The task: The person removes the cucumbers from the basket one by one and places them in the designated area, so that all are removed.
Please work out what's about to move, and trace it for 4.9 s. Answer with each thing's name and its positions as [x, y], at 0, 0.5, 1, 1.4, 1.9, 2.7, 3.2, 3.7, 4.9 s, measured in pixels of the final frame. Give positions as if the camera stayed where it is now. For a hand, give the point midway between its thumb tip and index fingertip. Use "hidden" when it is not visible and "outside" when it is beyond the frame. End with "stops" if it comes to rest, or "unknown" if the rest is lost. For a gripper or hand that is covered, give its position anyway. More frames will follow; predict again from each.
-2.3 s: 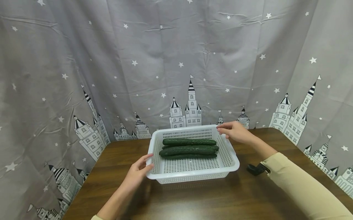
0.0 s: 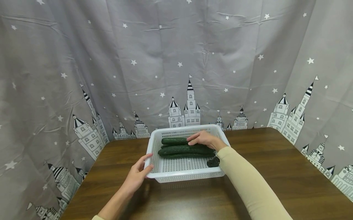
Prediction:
dark green cucumber: [188, 149] [188, 149] [187, 150] [188, 150] [188, 150] [188, 150] [188, 147] [189, 139] [211, 118]
right hand: [181, 142] [182, 146] [183, 148] [183, 148] [183, 149] [184, 148] [184, 145] [186, 136] [207, 118]

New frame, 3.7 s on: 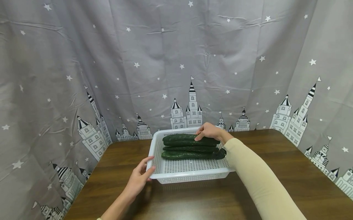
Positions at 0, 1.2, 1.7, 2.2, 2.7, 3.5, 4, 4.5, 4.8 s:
dark green cucumber: [191, 141] [213, 119] [225, 119] [236, 120] [246, 125] [258, 133] [263, 137] [268, 142] [269, 144]
right hand: [188, 137] [208, 120] [220, 119] [231, 120] [241, 126] [251, 135] unknown

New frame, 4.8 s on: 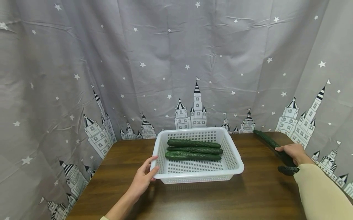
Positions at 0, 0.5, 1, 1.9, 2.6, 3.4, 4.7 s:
right hand: [272, 149] [275, 151] [275, 150] [258, 132] [235, 124] [210, 124] [197, 137]

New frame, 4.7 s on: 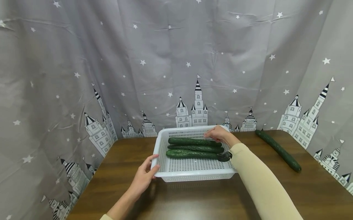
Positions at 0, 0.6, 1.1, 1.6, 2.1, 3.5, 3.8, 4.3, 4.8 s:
right hand: [198, 136] [198, 141] [198, 143] [196, 147] [196, 149] stops

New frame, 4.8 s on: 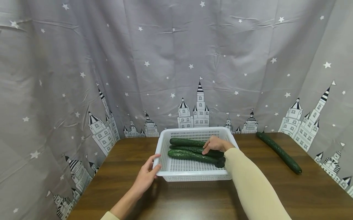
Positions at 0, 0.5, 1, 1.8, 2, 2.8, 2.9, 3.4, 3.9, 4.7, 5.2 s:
dark green cucumber: [197, 150] [198, 150] [198, 150] [199, 145] [200, 142] [215, 126] [218, 126] [239, 127] [252, 132] [263, 139] [266, 142]
right hand: [196, 151] [196, 150] [196, 149] [197, 144] [199, 141] [214, 127] [217, 126] [233, 127] [245, 131] [256, 140] unknown

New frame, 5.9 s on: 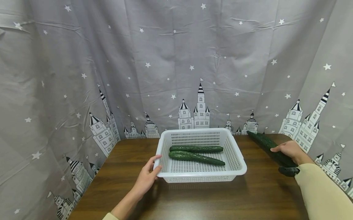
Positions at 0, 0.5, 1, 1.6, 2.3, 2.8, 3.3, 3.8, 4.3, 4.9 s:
dark green cucumber: [271, 149] [271, 150] [270, 150] [267, 151] [255, 149] stops
right hand: [266, 150] [266, 153] [265, 149] [255, 140] [244, 138] [235, 133] [224, 129] [211, 129] [201, 131] [195, 136]

